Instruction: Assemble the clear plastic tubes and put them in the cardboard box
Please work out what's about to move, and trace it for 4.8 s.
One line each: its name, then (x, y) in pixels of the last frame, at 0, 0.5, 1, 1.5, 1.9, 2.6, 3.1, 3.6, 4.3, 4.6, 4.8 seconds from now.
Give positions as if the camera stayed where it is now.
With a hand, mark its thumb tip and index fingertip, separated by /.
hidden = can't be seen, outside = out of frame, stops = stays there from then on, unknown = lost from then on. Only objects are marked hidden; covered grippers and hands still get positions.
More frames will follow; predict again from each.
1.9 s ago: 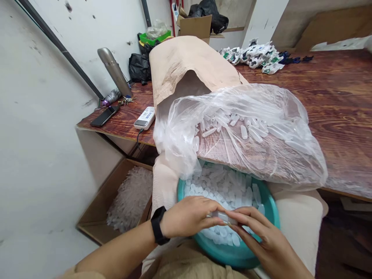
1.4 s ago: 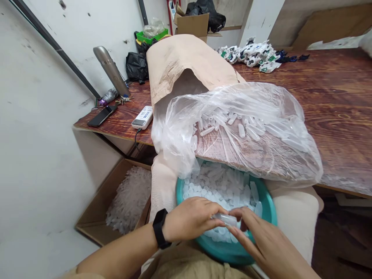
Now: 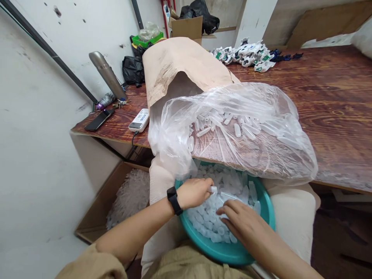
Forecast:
bunch of clear plastic tubes: (213, 189) (218, 190) (216, 203) (218, 222) (224, 229) (223, 227) (229, 226) (221, 210) (206, 202) (203, 199) (203, 200)
left hand: (209, 192)/(212, 188) (217, 192)/(214, 187) (223, 210)/(220, 208) (219, 229)/(221, 220) (224, 235)/(223, 226) (224, 235)/(223, 226) (227, 228)/(227, 221) (219, 216)/(217, 209) (216, 208)/(211, 209) (213, 205)/(211, 202) (213, 207)/(209, 206)
right hand: (223, 218)/(216, 214) (220, 224)/(210, 223) (238, 201)/(225, 188) (232, 229)/(223, 217) (235, 228)/(229, 228) (233, 235)/(230, 229) (233, 227)/(239, 242) (243, 224)/(230, 223) (226, 217)/(220, 211) (224, 229)/(213, 221) (229, 235)/(216, 227)

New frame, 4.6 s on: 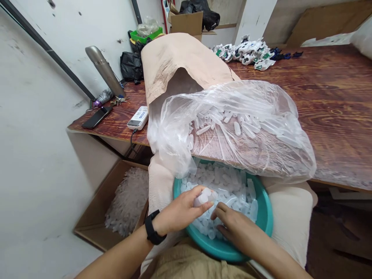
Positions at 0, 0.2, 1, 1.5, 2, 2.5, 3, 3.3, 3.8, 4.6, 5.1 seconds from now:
bunch of clear plastic tubes: (203, 198) (204, 198) (214, 212) (212, 211) (215, 220) (221, 225) (222, 228) (219, 227) (219, 197) (205, 179) (198, 192)
left hand: (213, 203)/(211, 200) (213, 205)/(209, 204) (226, 222)/(221, 218) (224, 223)/(216, 220) (221, 227)/(220, 221) (216, 225)/(224, 219) (220, 230)/(227, 223) (224, 233)/(226, 225) (214, 200)/(221, 196) (220, 185)/(215, 178) (217, 191)/(209, 187)
right hand: (224, 226)/(212, 219) (229, 232)/(216, 224) (236, 205)/(231, 198) (241, 210)/(232, 203) (234, 229)/(224, 214) (236, 229)/(229, 224) (236, 233)/(235, 235) (235, 234)/(235, 237) (226, 223)/(223, 220) (225, 206)/(218, 200) (228, 211)/(224, 199)

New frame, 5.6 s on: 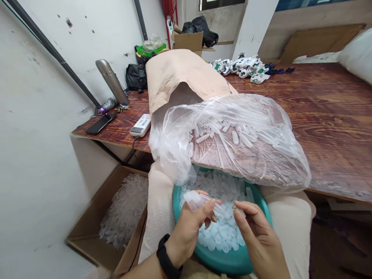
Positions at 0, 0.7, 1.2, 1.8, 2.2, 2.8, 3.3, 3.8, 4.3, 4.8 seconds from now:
bunch of clear plastic tubes: (198, 201) (202, 203) (205, 204) (203, 208) (205, 208) (204, 186) (213, 188) (209, 201) (212, 212) (221, 238)

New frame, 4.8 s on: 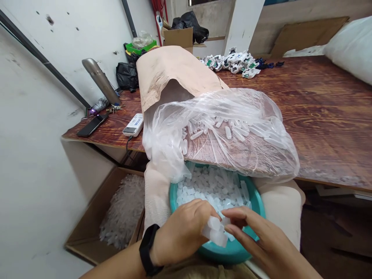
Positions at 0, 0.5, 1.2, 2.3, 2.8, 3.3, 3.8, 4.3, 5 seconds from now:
bunch of clear plastic tubes: (216, 230) (219, 234) (220, 234) (208, 229) (170, 230) hidden hidden hidden hidden
bunch of clear plastic tubes: hidden hidden hidden hidden hidden hidden hidden (216, 195) (221, 220)
left hand: (216, 227)/(216, 225) (215, 230)/(221, 229) (218, 234)/(221, 227) (213, 258)/(210, 247) (178, 241)/(177, 230) (108, 194)/(102, 186) (228, 190)/(222, 183) (221, 200)/(217, 191) (221, 227)/(219, 218)
right hand: (229, 225)/(221, 218) (231, 232)/(227, 230) (232, 237)/(233, 236) unknown

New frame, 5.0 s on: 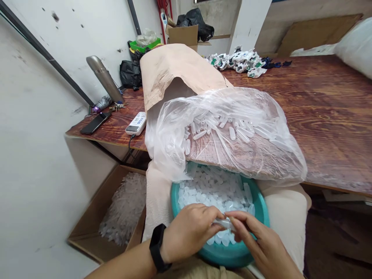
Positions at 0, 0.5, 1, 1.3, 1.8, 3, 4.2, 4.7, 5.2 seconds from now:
bunch of clear plastic tubes: (223, 223) (224, 225) (218, 202) (216, 196) (213, 186) (206, 204) hidden hidden (212, 207)
left hand: (223, 230)/(221, 220) (226, 234)/(223, 222) (214, 204)/(216, 202) (219, 180)/(219, 171) (219, 189)/(221, 184) (217, 204)/(219, 203) unknown
right hand: (235, 221)/(224, 216) (234, 231)/(231, 232) (223, 207)/(225, 224) (216, 207)/(211, 205) (225, 209)/(218, 208) (232, 213)/(224, 205) unknown

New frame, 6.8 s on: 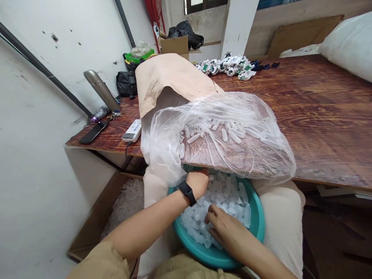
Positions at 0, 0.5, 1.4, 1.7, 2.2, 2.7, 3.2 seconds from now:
bunch of clear plastic tubes: (210, 177) (205, 180) (201, 220) (207, 229) (210, 226) (211, 184) hidden
left hand: (210, 181)/(207, 175) (210, 181)/(206, 181) (216, 228)/(207, 217) (215, 234)/(211, 223) (216, 235)/(215, 220) (213, 190)/(213, 186) unknown
right hand: (215, 228)/(207, 225) (210, 221)/(206, 224) (221, 224)/(217, 221) (225, 228)/(215, 216) (222, 235)/(223, 233) (215, 224)/(210, 218) (219, 223)/(207, 223)

